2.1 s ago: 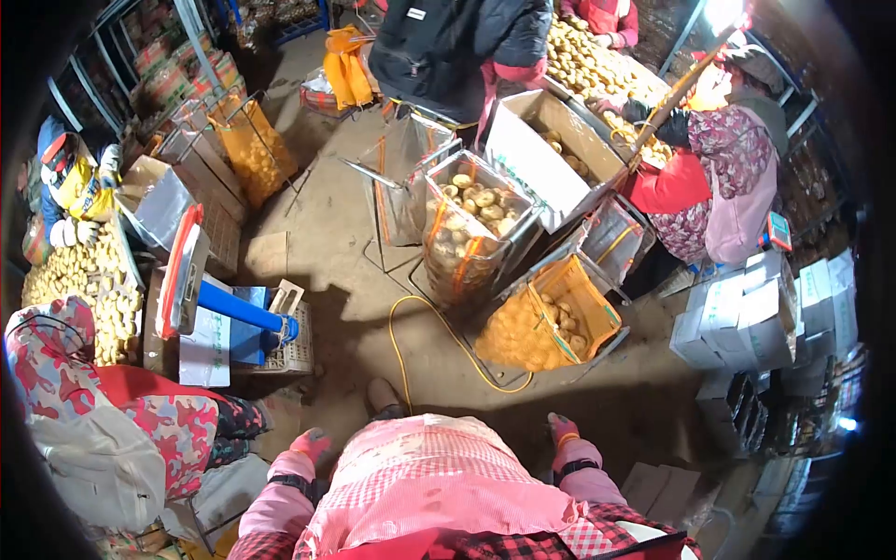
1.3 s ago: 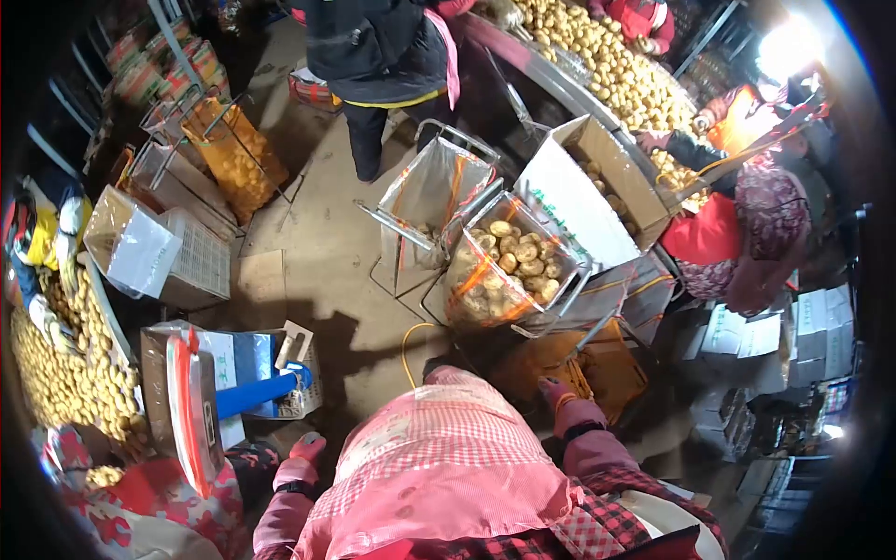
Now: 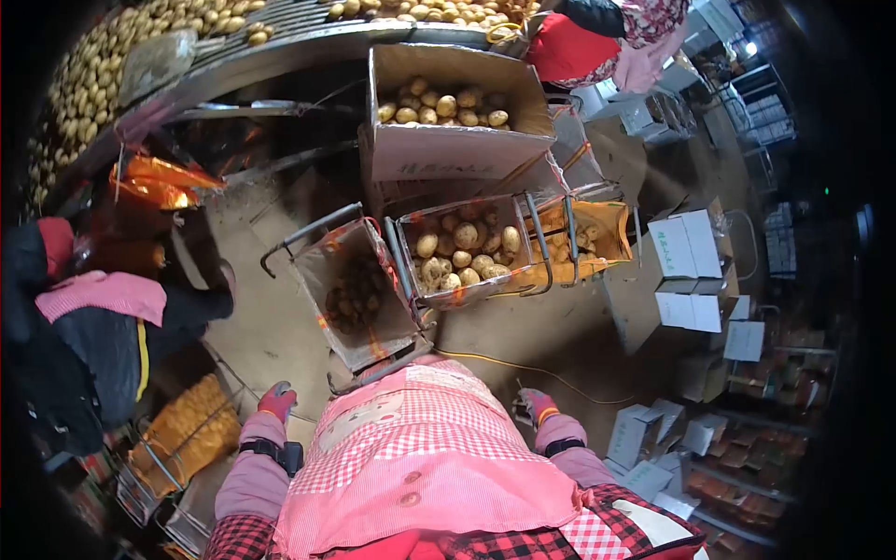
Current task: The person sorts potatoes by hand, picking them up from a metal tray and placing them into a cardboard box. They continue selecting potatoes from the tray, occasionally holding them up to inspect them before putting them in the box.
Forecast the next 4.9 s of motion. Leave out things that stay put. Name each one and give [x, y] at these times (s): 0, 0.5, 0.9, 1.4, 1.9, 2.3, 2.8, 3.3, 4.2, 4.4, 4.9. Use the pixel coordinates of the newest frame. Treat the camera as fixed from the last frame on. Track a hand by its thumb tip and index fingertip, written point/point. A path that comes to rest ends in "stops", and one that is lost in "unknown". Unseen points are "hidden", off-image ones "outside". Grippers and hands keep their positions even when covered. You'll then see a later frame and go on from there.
left hand: [293, 391]/[288, 384] [268, 368]/[262, 354] [245, 330]/[248, 320] [265, 353]/[272, 343] [307, 449]/[314, 433] [358, 493]/[365, 484] [350, 555]/[362, 551] outside outside outside outside
right hand: [522, 387]/[516, 390] [491, 365]/[486, 364] [419, 454]/[418, 454] [347, 522]/[347, 515] [256, 514]/[252, 508] [236, 522]/[238, 515] [208, 514]/[207, 506] outside outside/[211, 552] [222, 550]/[213, 542] [221, 543]/[212, 535]

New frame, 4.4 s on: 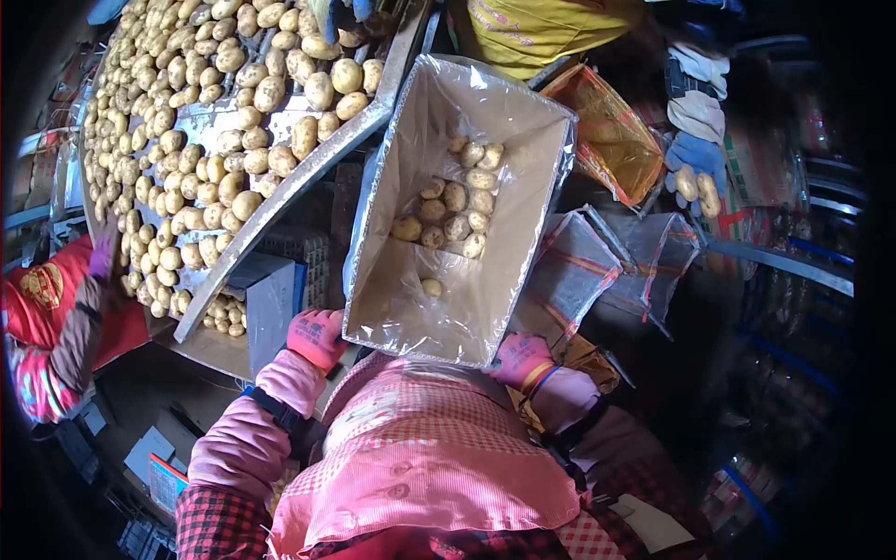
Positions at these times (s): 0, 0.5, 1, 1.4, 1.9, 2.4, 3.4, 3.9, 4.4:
round pale potato: hidden hidden hidden hidden hidden [428, 211] [549, 350] hidden hidden
left hand: [344, 340]/[349, 317] [359, 330]/[352, 311] [305, 351]/[292, 331] [287, 366]/[275, 350] [285, 399]/[273, 388] [288, 370]/[277, 355] [314, 328]/[307, 308] [300, 335]/[295, 318] [283, 382]/[274, 368]
right hand: [484, 373]/[503, 361] [486, 369]/[506, 354] [544, 293]/[552, 266] [413, 281]/[421, 267] [405, 150]/[415, 133] [423, 207]/[424, 190] [597, 349]/[550, 321] [606, 364]/[629, 354] [422, 235]/[426, 226]

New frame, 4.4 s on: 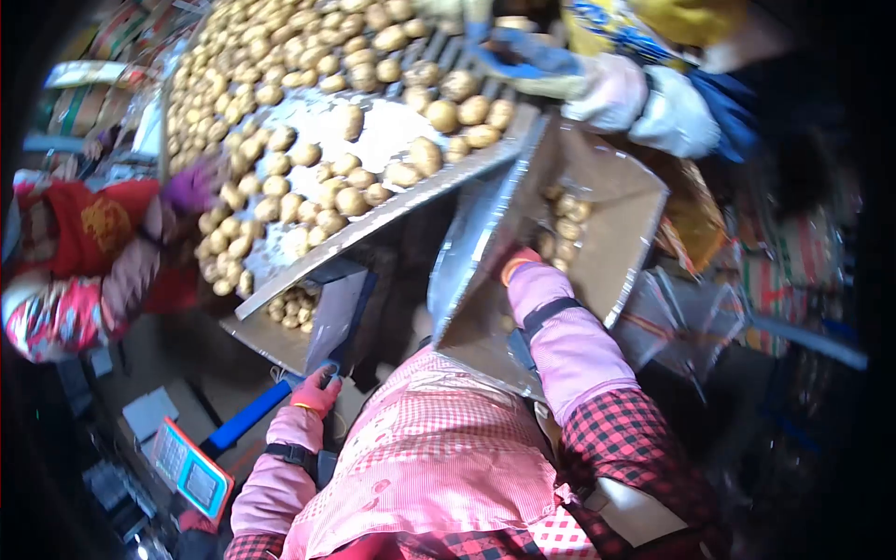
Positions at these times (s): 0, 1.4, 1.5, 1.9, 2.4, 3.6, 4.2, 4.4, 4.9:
oval yellow potato: hidden [560, 320] [555, 321] [528, 335] [530, 368] hidden hidden hidden hidden
left hand: [340, 383]/[332, 368] [355, 382]/[343, 364] [353, 383]/[342, 366] [342, 378]/[335, 364] [334, 373]/[329, 361] [293, 371]/[296, 358] [278, 383]/[284, 379] [283, 386]/[289, 385] [293, 391]/[298, 391]
right hand: [502, 271]/[506, 263] [606, 281]/[554, 273] [604, 282]/[548, 275] [607, 297]/[517, 286] [590, 340]/[524, 325] [595, 274]/[588, 267] unknown

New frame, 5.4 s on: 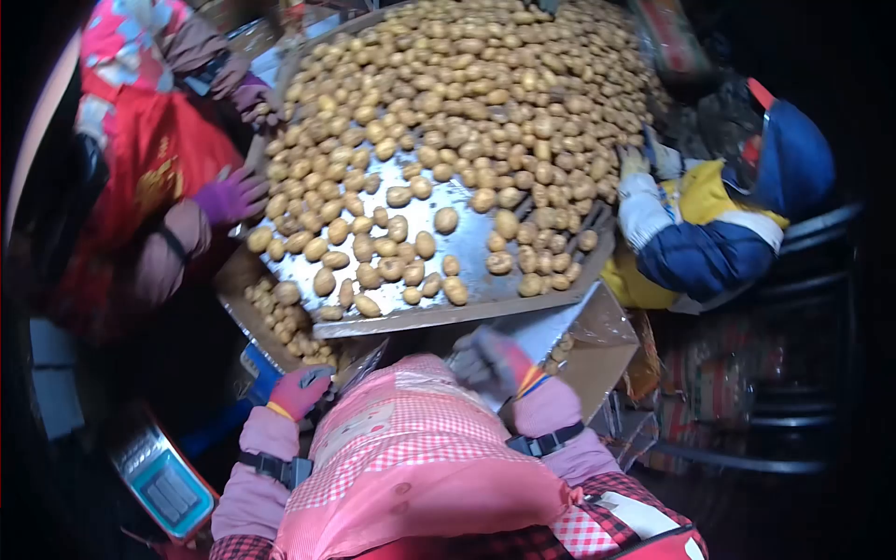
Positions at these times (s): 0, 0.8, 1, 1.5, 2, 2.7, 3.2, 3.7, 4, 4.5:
round yellow potato: hidden [520, 182] [520, 182] [490, 195] [522, 230] [624, 378] hidden hidden hidden hidden
left hand: [326, 381]/[329, 372] [401, 328]/[405, 327] [406, 324]/[406, 324] [394, 332]/[395, 332] [395, 350]/[392, 333] [401, 319]/[405, 323] stops
right hand: [474, 343]/[465, 350] [429, 288]/[434, 259] [477, 243]/[477, 224] [456, 225]/[487, 205] [494, 248]/[495, 228] [621, 375]/[611, 367] [539, 251]/[552, 231] [471, 224]/[487, 195] [479, 237]/[485, 213] [498, 190]/[514, 172]

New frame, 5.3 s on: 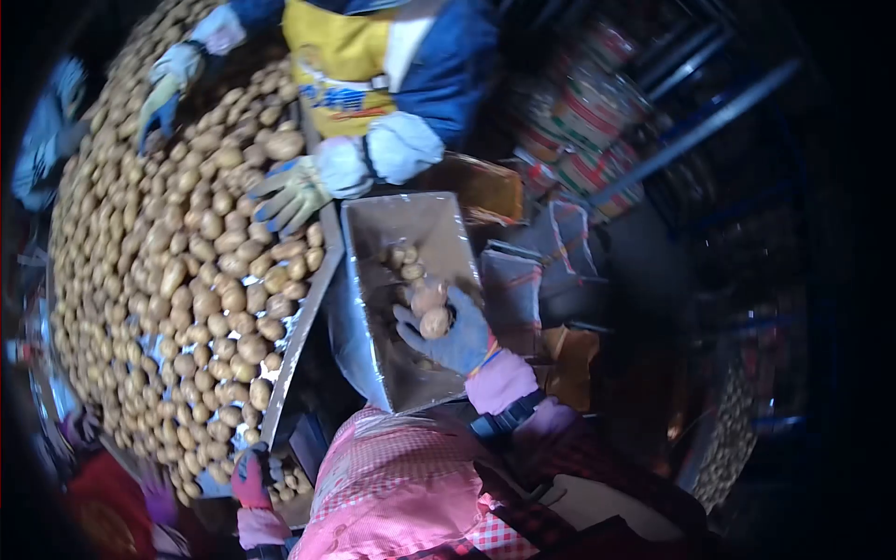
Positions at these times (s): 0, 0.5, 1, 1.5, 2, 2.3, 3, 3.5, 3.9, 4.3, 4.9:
pair of oblong yellow potatoes: hidden hidden hidden hidden hidden hidden hidden [211, 464] [256, 520] [255, 512] [256, 470]
pair of tan potatoes: hidden hidden hidden hidden hidden hidden hidden hidden [167, 435] [189, 422] hidden
left hand: [250, 455]/[260, 448] [260, 464]/[267, 455] [290, 522]/[286, 509] [299, 539]/[295, 529] [281, 528]/[273, 518] [269, 519]/[263, 510] [239, 462]/[234, 447] [182, 470]/[186, 436] [225, 521]/[221, 488] [220, 512]/[224, 479] [209, 460]/[233, 428]
right hand: [452, 286]/[427, 285] [524, 258]/[508, 247] [315, 380]/[318, 381] [210, 350]/[198, 308] [166, 298]/[145, 261] [195, 320]/[175, 299] [225, 353]/[190, 331] [189, 440]/[148, 413] [178, 446]/[164, 431] [167, 382]/[192, 441] [371, 316]/[375, 295]

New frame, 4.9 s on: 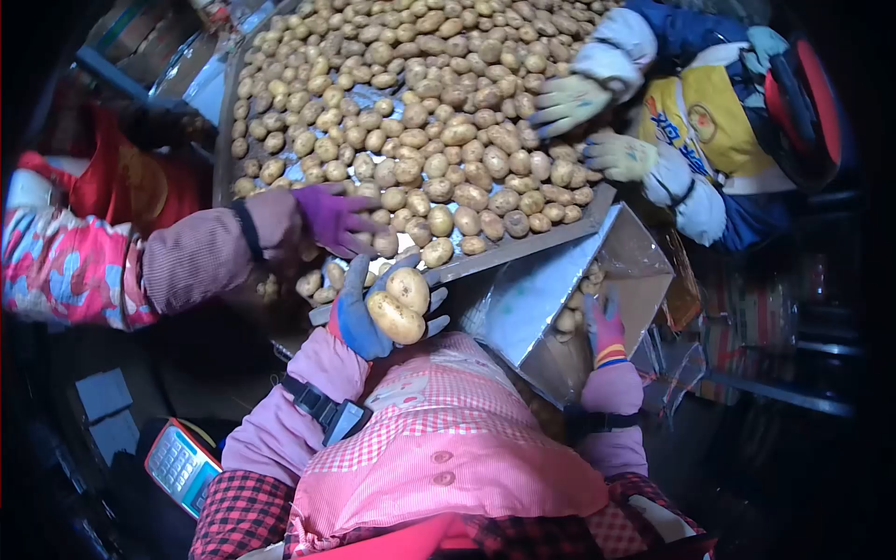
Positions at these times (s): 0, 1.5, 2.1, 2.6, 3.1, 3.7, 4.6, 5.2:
pair of oblong yellow potatoes: [400, 305] [691, 370] hidden hidden hidden hidden hidden hidden
large speckled potato: hidden hidden hidden hidden hidden [411, 250] [356, 305] [493, 302]
oval tan potato: hidden hidden hidden hidden hidden [509, 150] [447, 168] [623, 266]
left hand: [364, 254]/[422, 254] [400, 271]/[442, 283] [373, 271]/[416, 282] [297, 309]/[339, 300] [288, 325]/[323, 308] [368, 240]/[408, 239] [319, 275]/[362, 262] [483, 255]/[515, 267]
right hand: [587, 293]/[591, 281] [712, 374]/[705, 353] [677, 288]/[663, 276] [493, 179]/[511, 129] [480, 116]/[481, 89] [448, 227]/[447, 194] [449, 197]/[449, 151] [592, 291]/[623, 254]

